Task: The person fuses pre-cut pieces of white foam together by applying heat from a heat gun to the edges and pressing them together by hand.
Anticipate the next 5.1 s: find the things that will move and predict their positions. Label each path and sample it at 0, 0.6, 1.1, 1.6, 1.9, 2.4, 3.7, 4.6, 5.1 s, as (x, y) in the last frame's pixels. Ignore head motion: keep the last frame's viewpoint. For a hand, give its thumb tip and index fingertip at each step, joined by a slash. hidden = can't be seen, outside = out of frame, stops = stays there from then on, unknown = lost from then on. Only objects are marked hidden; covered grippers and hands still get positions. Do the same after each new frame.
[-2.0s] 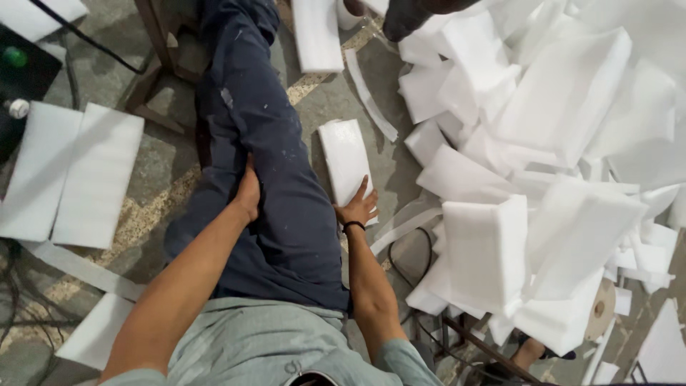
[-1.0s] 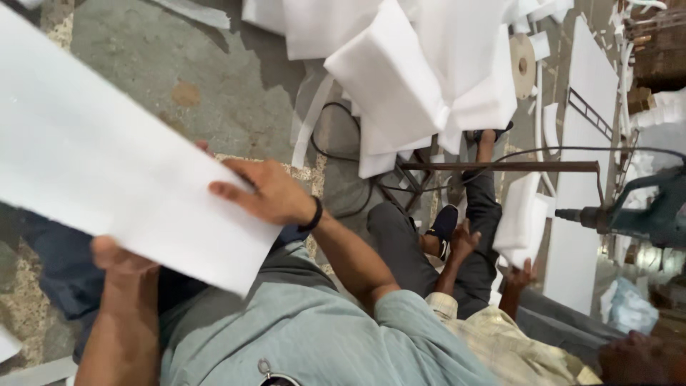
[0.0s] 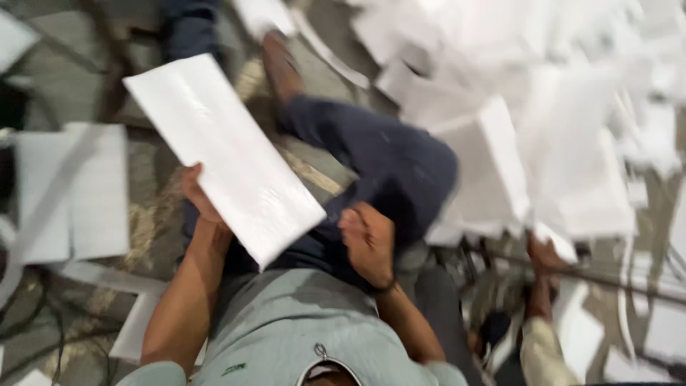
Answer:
white rectangular foam piece: (225, 158) (199, 189) (204, 222) outside (220, 265) (272, 209) (224, 292) (188, 249) (173, 221)
white rectangular foam piece: (442, 107) (442, 107) (442, 107) (442, 107) (442, 107) (465, 124) (283, 231) (205, 263) (210, 206)
left hand: (194, 171)/(221, 140) (154, 195)/(202, 173) (146, 238)/(188, 197) (177, 292)/(157, 230) (227, 292)/(204, 201) (262, 284)/(248, 181) (237, 258)/(186, 191) (98, 165)/(125, 121) (125, 138)/(98, 85)
right hand: (347, 214)/(345, 224) (419, 293)/(417, 245) (351, 251)/(354, 194) (352, 241)/(360, 185) (390, 108)/(405, 92) (440, 122)/(431, 119) (323, 206)/(357, 151) (175, 144)/(176, 64) (221, 119)/(244, 61)

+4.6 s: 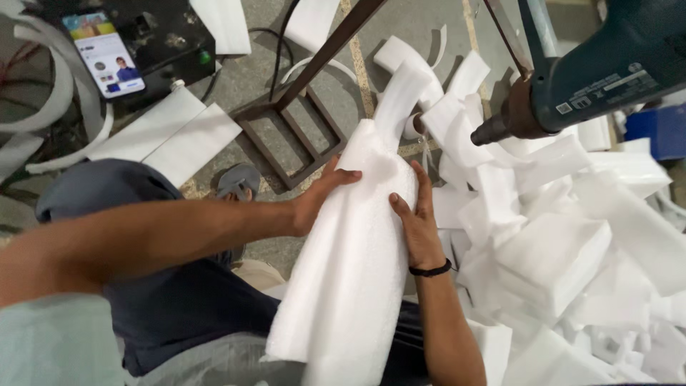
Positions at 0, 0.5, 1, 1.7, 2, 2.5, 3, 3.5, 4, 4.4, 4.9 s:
white rectangular foam piece: (314, 249) (315, 223) (329, 230) (349, 232) (388, 223) (357, 231) (325, 237) (376, 137) (368, 170) (401, 190) (415, 221)
white rectangular foam piece: (367, 268) (402, 164) (438, 136) (474, 163) (469, 186) (481, 158) (449, 150) (402, 143) (351, 159) (414, 151) (386, 173)
left hand: (359, 173)/(356, 159) (354, 167)/(348, 131) (386, 188)/(381, 150) (406, 184)/(406, 156) (433, 150)/(443, 141) (424, 172)/(427, 146) (390, 207)/(396, 157) (350, 175)/(319, 103) (336, 183)/(367, 123) (358, 187)/(407, 144) (381, 134)/(362, 99)
right hand: (388, 194)/(410, 162) (389, 197)/(418, 182) (418, 204)/(450, 194) (430, 212)/(462, 202) (459, 194)/(470, 183) (453, 194)/(478, 182) (416, 203)/(440, 189) (435, 215)/(425, 210) (384, 230)/(432, 203) (389, 207)/(421, 144) (436, 188)/(414, 173)

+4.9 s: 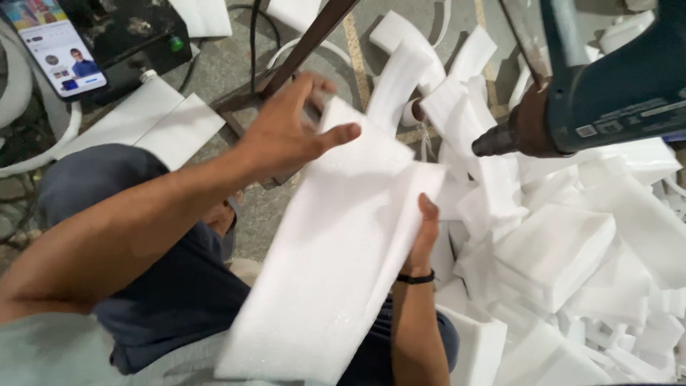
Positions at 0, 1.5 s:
white rectangular foam piece: (399, 241) (384, 278)
white rectangular foam piece: (319, 244) (323, 264)
left hand: (356, 144)/(335, 99) (362, 210)/(364, 157)
right hand: (425, 200)/(401, 180) (429, 196)/(421, 171)

